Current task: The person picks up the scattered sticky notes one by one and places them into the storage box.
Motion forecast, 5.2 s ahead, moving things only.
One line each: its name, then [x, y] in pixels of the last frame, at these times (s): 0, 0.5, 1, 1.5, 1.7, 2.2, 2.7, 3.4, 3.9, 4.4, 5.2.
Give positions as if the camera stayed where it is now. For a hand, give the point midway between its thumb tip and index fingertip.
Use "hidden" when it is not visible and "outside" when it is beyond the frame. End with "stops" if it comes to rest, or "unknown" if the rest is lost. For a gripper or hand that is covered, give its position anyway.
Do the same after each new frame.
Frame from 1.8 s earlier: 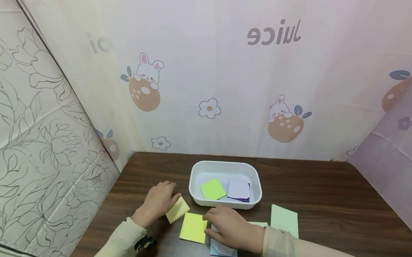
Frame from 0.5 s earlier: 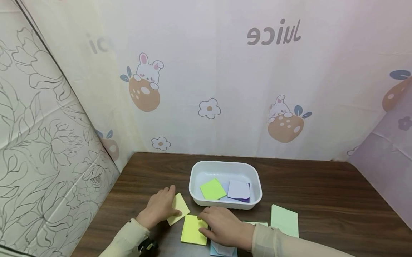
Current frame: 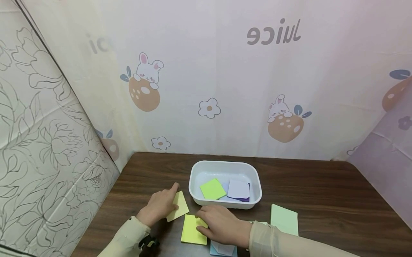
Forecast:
pale yellow sticky note pad: [176, 207] [175, 206] [174, 204] [172, 201] [171, 201] [171, 198] [170, 193] [170, 185] [175, 182] [178, 180] [187, 178]
left hand: [184, 201] [179, 196] [178, 194] [176, 191] [175, 191] [175, 188] [173, 182] [173, 174] [178, 170] [182, 168] [192, 166]

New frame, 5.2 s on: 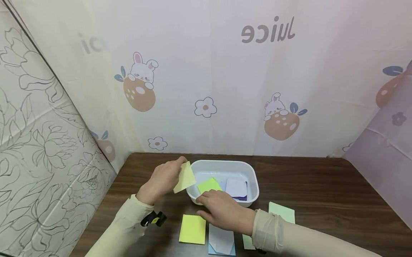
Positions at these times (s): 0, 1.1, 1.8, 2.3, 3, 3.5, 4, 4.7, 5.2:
pale yellow sticky note pad: [184, 178] [194, 176] [200, 178] [205, 180] [208, 182] stops
left hand: [189, 166] [198, 166] [204, 168] [210, 170] [212, 172] [215, 174] stops
right hand: [203, 210] [212, 204] [216, 202] [218, 202] stops

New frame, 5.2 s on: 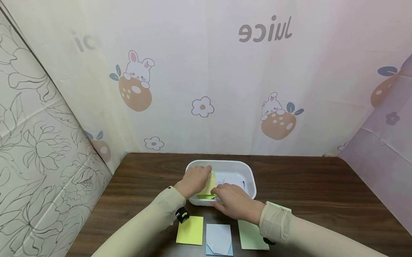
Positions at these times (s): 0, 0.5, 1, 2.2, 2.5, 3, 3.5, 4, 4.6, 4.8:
right hand: [218, 201] [218, 200] [219, 200] [219, 196] [222, 192] [225, 190] stops

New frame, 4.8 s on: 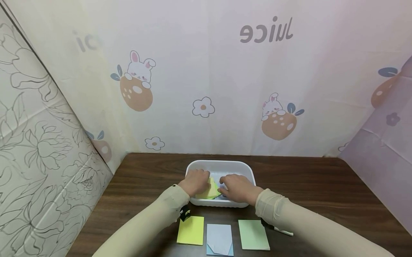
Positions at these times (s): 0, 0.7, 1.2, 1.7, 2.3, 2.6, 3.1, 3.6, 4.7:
left hand: [213, 183] [215, 181] [216, 181] [218, 182] [224, 184] [229, 185] [234, 189] [240, 192] [252, 200]
right hand: [226, 189] [227, 188] [229, 186] [230, 190] [237, 192] [242, 192] [249, 193] [254, 194] [269, 194]

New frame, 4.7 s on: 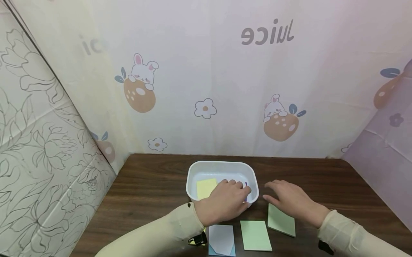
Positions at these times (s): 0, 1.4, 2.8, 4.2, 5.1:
pale green sticky note pad: [281, 220] [281, 220] [281, 218] [281, 213] [281, 205]
left hand: [254, 200] [262, 220] [260, 226] [263, 226] [266, 221]
right hand: [271, 194] [280, 209] [281, 212] [281, 207] [281, 199]

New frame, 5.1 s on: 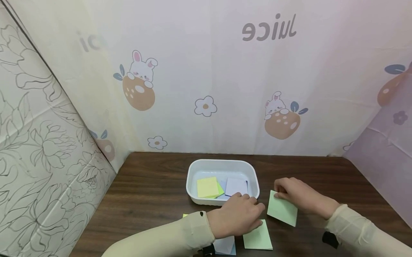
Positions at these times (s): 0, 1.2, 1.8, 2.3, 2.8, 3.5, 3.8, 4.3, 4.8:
pale green sticky note pad: [283, 208] [278, 195] [273, 194] [267, 194] [261, 193] [255, 189] [251, 188] [248, 186] [244, 185]
left hand: [266, 221] [259, 213] [253, 209] [247, 202] [241, 199] [237, 195] [235, 192] [231, 189] [230, 187]
right hand: [282, 198] [278, 184] [273, 183] [266, 183] [261, 182] [255, 179] [252, 178] [249, 177] [245, 176]

